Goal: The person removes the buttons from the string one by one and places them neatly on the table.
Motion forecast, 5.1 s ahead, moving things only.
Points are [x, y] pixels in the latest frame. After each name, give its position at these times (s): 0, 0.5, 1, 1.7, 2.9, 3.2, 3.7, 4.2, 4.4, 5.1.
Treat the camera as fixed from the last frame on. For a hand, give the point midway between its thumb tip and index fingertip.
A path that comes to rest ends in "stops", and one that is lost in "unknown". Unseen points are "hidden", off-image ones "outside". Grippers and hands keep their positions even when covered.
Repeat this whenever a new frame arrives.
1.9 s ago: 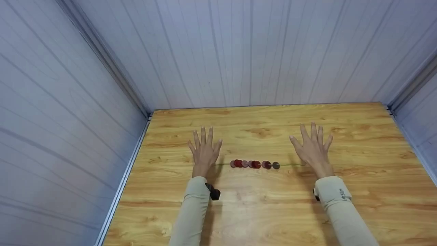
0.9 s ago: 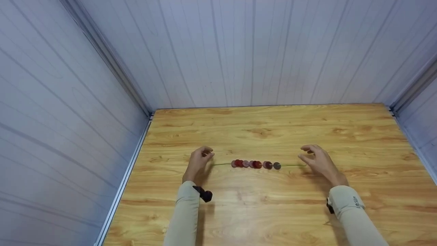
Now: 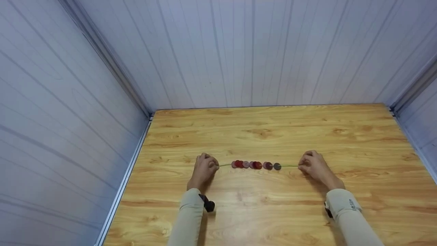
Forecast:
left hand: [216, 165] [216, 164] [209, 154] stops
right hand: [297, 165] [298, 165] [301, 158] [303, 157] [296, 162] [296, 163] [293, 162] [275, 161] [270, 162] [269, 162]

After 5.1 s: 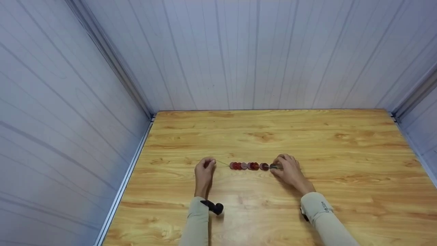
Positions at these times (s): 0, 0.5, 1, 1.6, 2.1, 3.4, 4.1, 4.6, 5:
dark gray button: [274, 166] [278, 165] [285, 164] [292, 164] [299, 164] [307, 164] [298, 163] [286, 162] [273, 166]
right hand: [270, 166] [275, 165] [282, 164] [290, 163] [296, 163] [305, 164] [296, 162] [283, 162] [270, 165]

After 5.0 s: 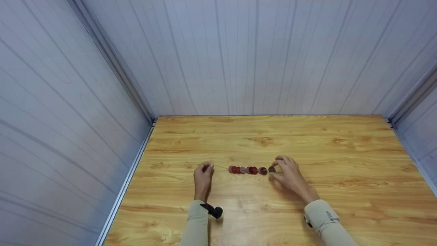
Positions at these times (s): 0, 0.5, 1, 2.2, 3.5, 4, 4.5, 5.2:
dark gray button: [272, 170] [259, 176] [252, 182] [245, 187] stops
right hand: [269, 169] [255, 175] [249, 181] [240, 187] [261, 169] [260, 169] [261, 170] [265, 169]

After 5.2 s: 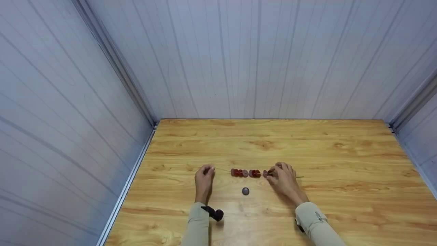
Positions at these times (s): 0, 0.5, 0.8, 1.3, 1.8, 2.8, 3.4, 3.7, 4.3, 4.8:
dark maroon button: [270, 173] [274, 172] [277, 172] [281, 172] [285, 172] [291, 171] [297, 171] [300, 171] [307, 171] [298, 170]
right hand: [266, 173] [269, 172] [273, 172] [277, 171] [280, 171] [287, 171] [293, 170] [297, 171] [303, 170] [294, 169]

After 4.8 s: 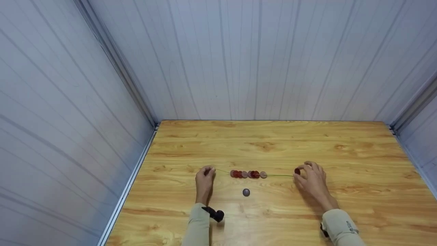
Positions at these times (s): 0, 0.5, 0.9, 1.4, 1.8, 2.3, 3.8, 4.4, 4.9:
dark maroon button: [298, 172] [281, 173] [268, 178] [255, 186] [249, 194] [246, 202] stops
right hand: [294, 170] [277, 173] [264, 178] [251, 185] [245, 193] [242, 202] [244, 194] [258, 177] [261, 173]

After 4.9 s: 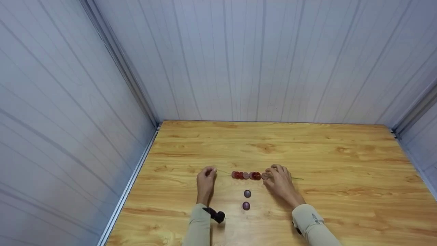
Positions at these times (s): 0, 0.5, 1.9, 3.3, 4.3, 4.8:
pale pink button: [265, 176] [265, 176] [275, 172] [292, 172] [303, 172] [308, 173]
right hand: [262, 174] [261, 174] [271, 172] [288, 171] [300, 172] [306, 172]

